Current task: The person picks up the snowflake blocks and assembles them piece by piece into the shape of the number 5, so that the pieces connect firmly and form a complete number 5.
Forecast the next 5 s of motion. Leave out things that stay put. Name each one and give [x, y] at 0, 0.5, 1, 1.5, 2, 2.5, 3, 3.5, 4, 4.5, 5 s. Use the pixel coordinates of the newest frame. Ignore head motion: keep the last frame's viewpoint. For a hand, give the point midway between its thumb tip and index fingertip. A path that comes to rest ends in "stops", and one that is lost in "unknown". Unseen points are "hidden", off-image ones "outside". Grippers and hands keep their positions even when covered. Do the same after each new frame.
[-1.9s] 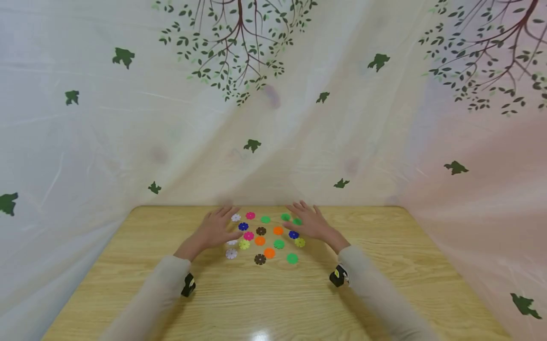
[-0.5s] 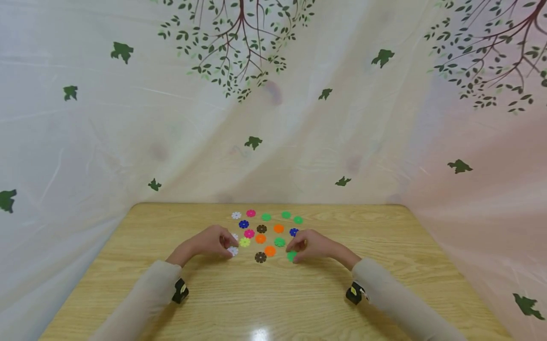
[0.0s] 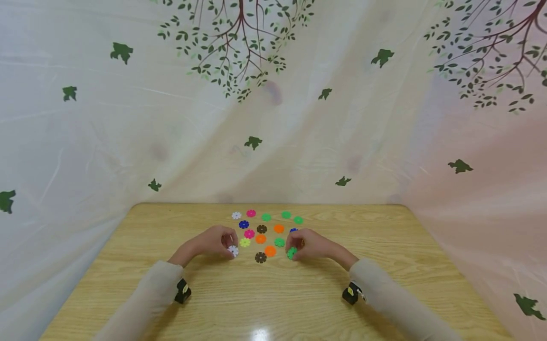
white snowflake block: [233, 251] [243, 239] [256, 229] [259, 225] [260, 224] [261, 223] [259, 224] stops
green snowflake block: [291, 253] [286, 238] [279, 225] [271, 221] [268, 221] [268, 221] [266, 221] [265, 220] hidden hidden hidden
left hand: [236, 252] [246, 237] [258, 227] [259, 224] stops
right hand: [291, 255] [286, 237] [278, 225] [272, 221] [270, 220] [270, 220] [268, 221] [269, 222] [278, 237] stops

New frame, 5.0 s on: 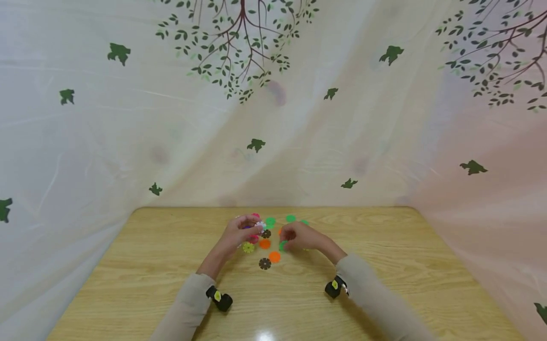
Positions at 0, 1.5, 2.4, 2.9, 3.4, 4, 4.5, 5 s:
white snowflake block: [260, 227] [260, 226] [258, 227] [257, 228] [254, 231] stops
green snowflake block: [283, 247] [274, 221] [270, 224] [269, 225] [270, 226] [264, 224] [263, 224] [263, 219]
right hand: [284, 245] [276, 221] [275, 222] [273, 223] [272, 225] [276, 251] [273, 258] [278, 252]

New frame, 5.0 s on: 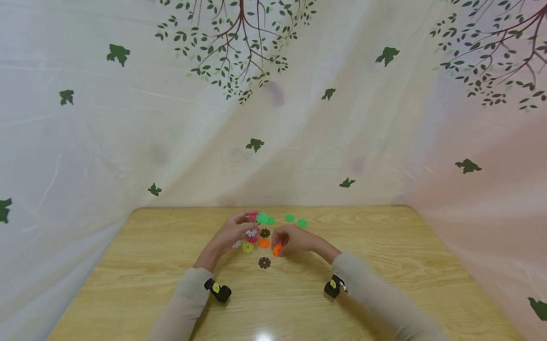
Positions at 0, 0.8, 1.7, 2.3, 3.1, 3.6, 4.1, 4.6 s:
orange snowflake block: [277, 250] [280, 220] [276, 218] [275, 218] [275, 219] [273, 220] [267, 218] [266, 218]
left hand: [260, 218] [262, 218] [267, 217] [271, 221] [273, 223] [268, 222] [263, 219] [263, 217]
right hand: [277, 251] [281, 220] [277, 217] [276, 219] [276, 221] [272, 222] [273, 224] [267, 257]

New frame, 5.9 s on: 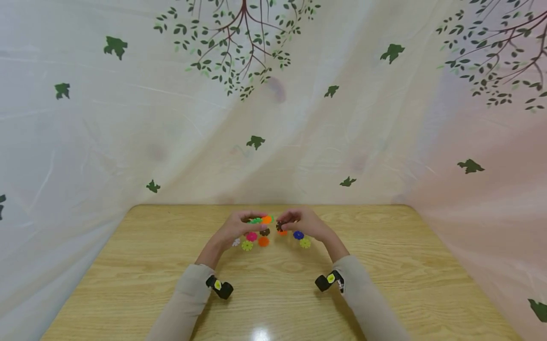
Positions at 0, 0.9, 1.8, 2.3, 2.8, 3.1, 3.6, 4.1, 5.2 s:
brown snowflake block: [279, 225] [276, 218] [277, 215] [273, 214] [270, 212] [267, 210] [263, 206] [260, 207] [258, 205]
yellow snowflake block: [305, 242] [305, 242] [305, 242] [305, 242] [305, 242] [305, 242] [305, 244] [305, 243] [281, 228]
left hand: [268, 221] [269, 222] [275, 220] [272, 219] [269, 213] [264, 211] [261, 206] stops
right hand: [280, 224] [277, 216] [278, 213] [275, 212] [280, 211] [294, 230] [304, 245] [305, 245] [283, 227]

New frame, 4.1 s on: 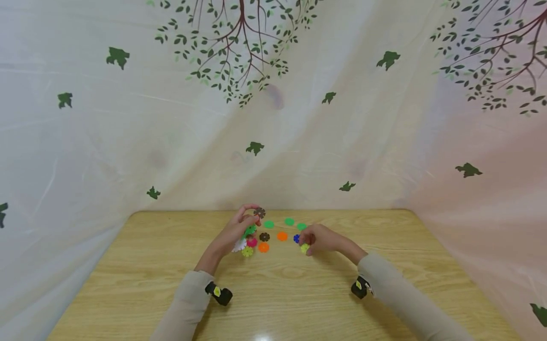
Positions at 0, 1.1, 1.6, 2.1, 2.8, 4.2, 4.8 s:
green snowflake block: [251, 230] [251, 228] [248, 224] [250, 222] [253, 222] stops
brown snowflake block: [259, 212] [257, 210] [251, 206] [250, 204] [255, 203] [252, 200] [256, 201]
yellow snowflake block: [305, 248] [281, 233] [263, 234] [255, 238] stops
left hand: [260, 212] [258, 209] [252, 204] [251, 201] stops
right hand: [305, 250] [283, 232] [266, 233] [258, 237] stops

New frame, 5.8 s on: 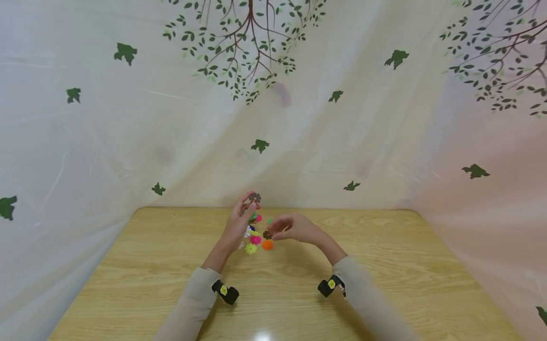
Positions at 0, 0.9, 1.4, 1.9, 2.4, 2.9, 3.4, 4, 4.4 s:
blue snowflake block: hidden [301, 237] [302, 236] [294, 234] [274, 229] [266, 233] [263, 234] stops
right hand: [271, 234] [302, 237] [303, 238] [294, 232] [274, 228] [267, 232] [264, 232] stops

